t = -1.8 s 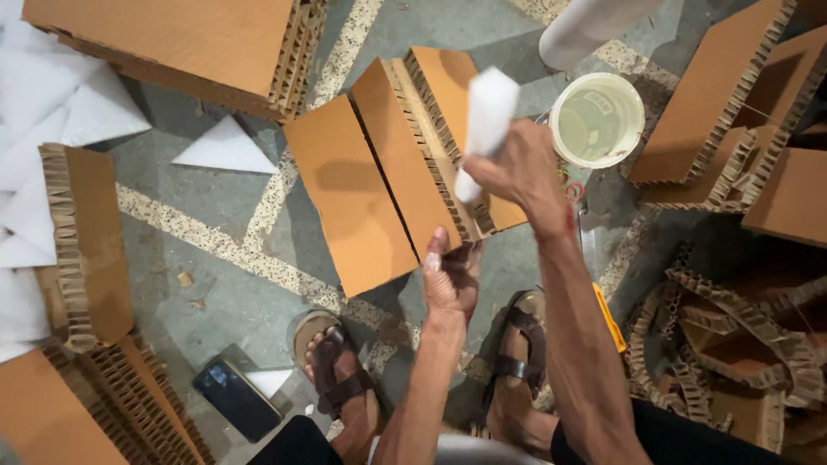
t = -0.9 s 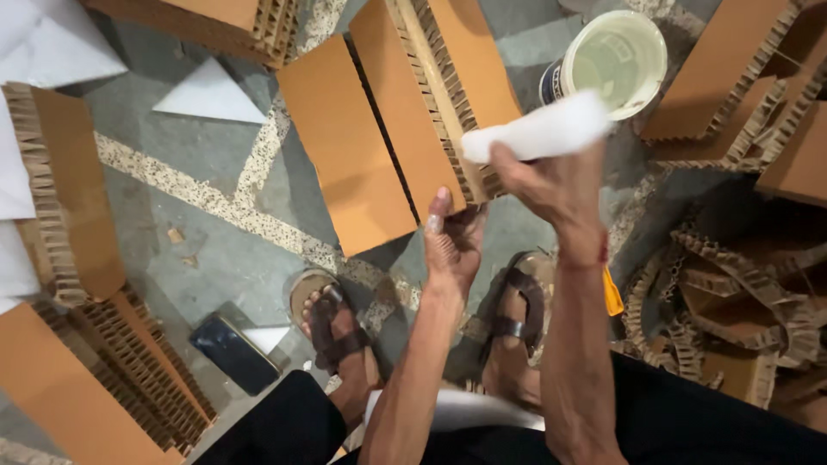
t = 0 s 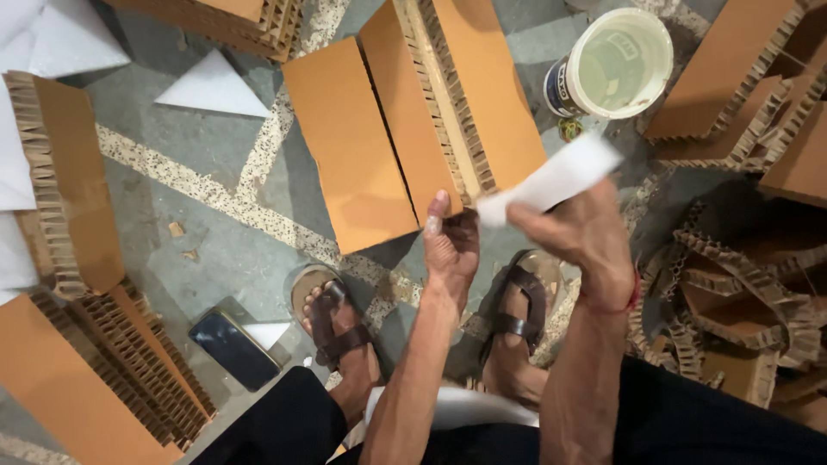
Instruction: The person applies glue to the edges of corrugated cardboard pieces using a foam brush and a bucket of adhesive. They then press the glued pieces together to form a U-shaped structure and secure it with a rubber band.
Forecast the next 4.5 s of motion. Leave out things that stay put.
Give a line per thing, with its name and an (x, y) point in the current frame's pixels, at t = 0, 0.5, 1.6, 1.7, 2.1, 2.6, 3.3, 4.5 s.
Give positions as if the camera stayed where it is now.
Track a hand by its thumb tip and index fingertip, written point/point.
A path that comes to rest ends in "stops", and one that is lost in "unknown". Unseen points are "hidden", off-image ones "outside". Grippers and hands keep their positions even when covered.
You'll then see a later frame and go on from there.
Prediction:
white foam strip brush: (553, 180) (536, 185) (667, 46) (641, 31) (656, 21) (706, 32) (571, 198) (493, 185)
left hand: (440, 187)/(447, 183) (439, 197)/(445, 184) (480, 211)/(461, 206) (454, 201)/(435, 170) (436, 200)/(426, 142) (438, 196)/(424, 133) (436, 188)/(421, 135) (426, 166)/(413, 129)
right hand: (512, 210)/(521, 180) (497, 216)/(505, 190) (628, 56)/(661, 35) (612, 55)/(630, 24) (621, 45)/outside (704, 27)/(710, 29) (538, 199)/(556, 191) (469, 169)/(480, 162)

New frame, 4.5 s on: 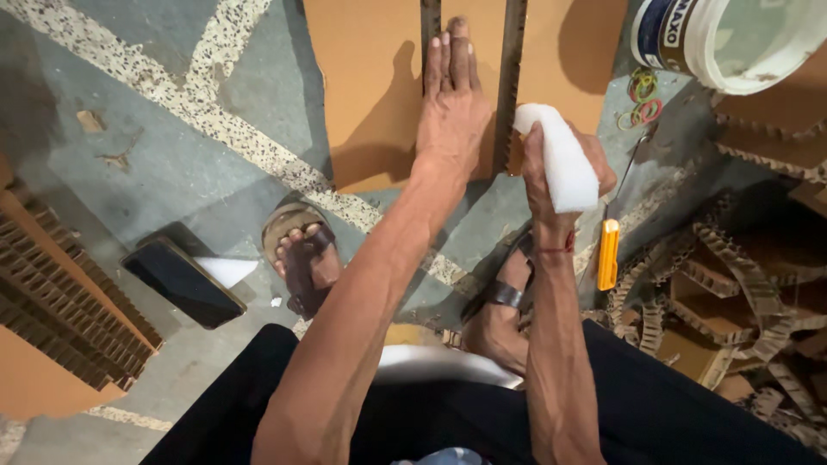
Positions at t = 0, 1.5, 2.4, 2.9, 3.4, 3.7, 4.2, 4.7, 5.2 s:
white foam strip brush: (560, 155) hidden hidden (571, 69) outside (559, 92) (571, 52) outside outside

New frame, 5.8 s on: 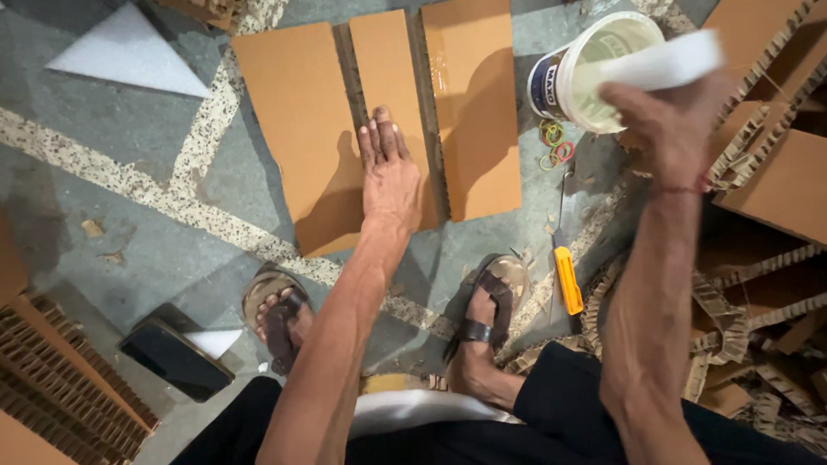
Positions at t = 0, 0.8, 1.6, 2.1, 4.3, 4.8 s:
white foam strip brush: (653, 67) (706, 67) (655, 121) (505, 244) (484, 18) hidden
right hand: (613, 95)/(651, 57) (667, 77)/(686, 71) (623, 139)/(625, 134) (475, 234)/(496, 232) (458, 8)/outside (451, 14)/(468, 12)

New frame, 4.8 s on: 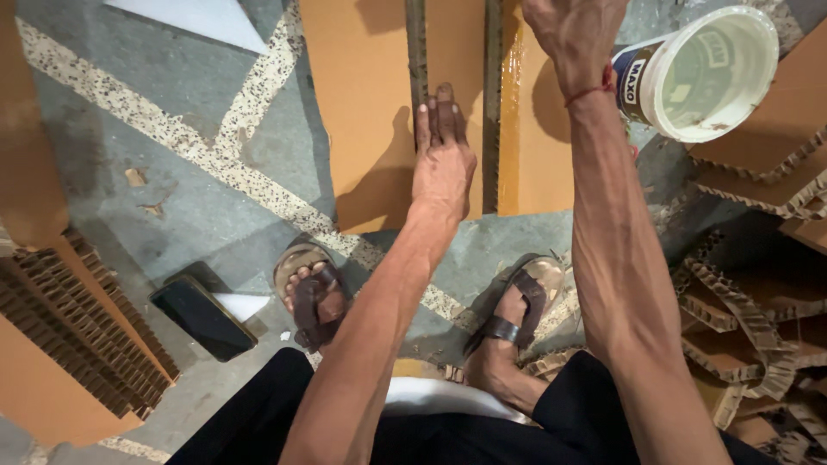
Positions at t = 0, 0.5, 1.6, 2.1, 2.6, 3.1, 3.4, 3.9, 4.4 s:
white foam strip brush: hidden hidden (580, 187) (540, 191) (576, 177) (475, 244) (459, 239) (449, 227) (444, 165)
left hand: (448, 159)/(446, 102) (447, 175)/(447, 108) (448, 164)/(450, 96) (447, 172)/(450, 97) (384, 143)/(330, 93) (397, 173)/(381, 99) (398, 170)/(380, 98) (400, 161)/(381, 95) (432, 168)/(390, 107)

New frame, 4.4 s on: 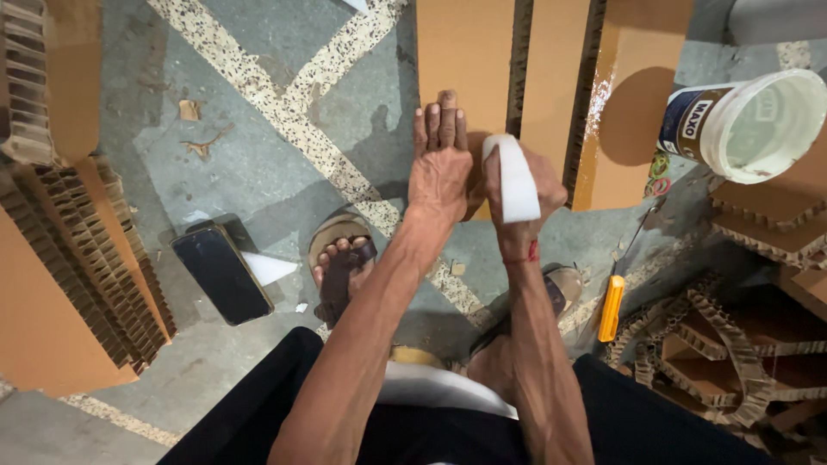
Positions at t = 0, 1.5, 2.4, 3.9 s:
white foam strip brush: (514, 177) outside (792, 114) (545, 226)
left hand: (478, 179)/(452, 112) (454, 196)/(443, 108) (457, 198)/(447, 107) (467, 183)/(446, 108)
right hand: (497, 148)/(507, 144) (800, 124)/outside (766, 118)/(791, 108) (512, 209)/(534, 207)

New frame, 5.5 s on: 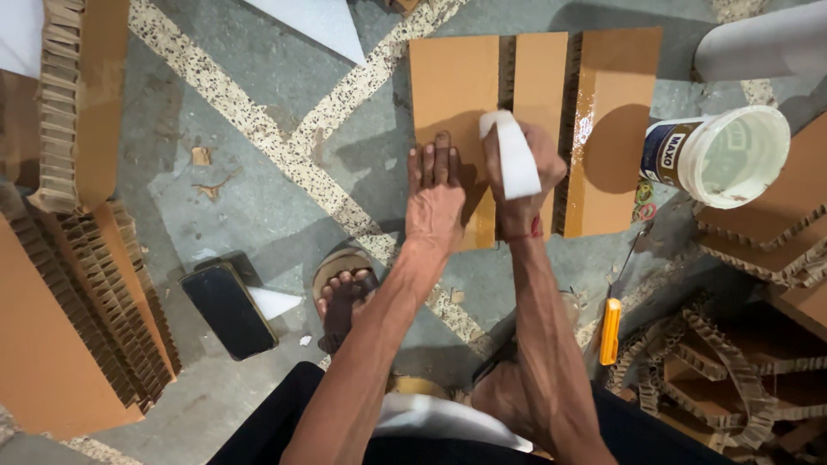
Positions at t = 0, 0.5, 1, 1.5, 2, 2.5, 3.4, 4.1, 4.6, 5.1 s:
white foam strip brush: (513, 154) (518, 54) (517, 11) (518, 97) (582, 62) (537, 63) (538, 95) (529, 65) (519, 229) (533, 152)
left hand: (463, 204)/(450, 143) (450, 217)/(448, 142) (445, 207)/(444, 144) (445, 215)/(446, 145) (446, 212)/(446, 143) (447, 211)/(445, 141) (447, 215)/(446, 143) (444, 220)/(444, 145) (447, 212)/(444, 146) (453, 217)/(444, 151)
right hand: (495, 126)/(510, 128) (492, 37)/(507, 41) (486, 11)/(503, 15) (481, 114)/(503, 105) (524, 79)/(538, 71) (494, 92)/(521, 83) (508, 119)/(519, 105) (492, 87)/(524, 70) (498, 253)/(516, 236) (503, 166)/(517, 157)

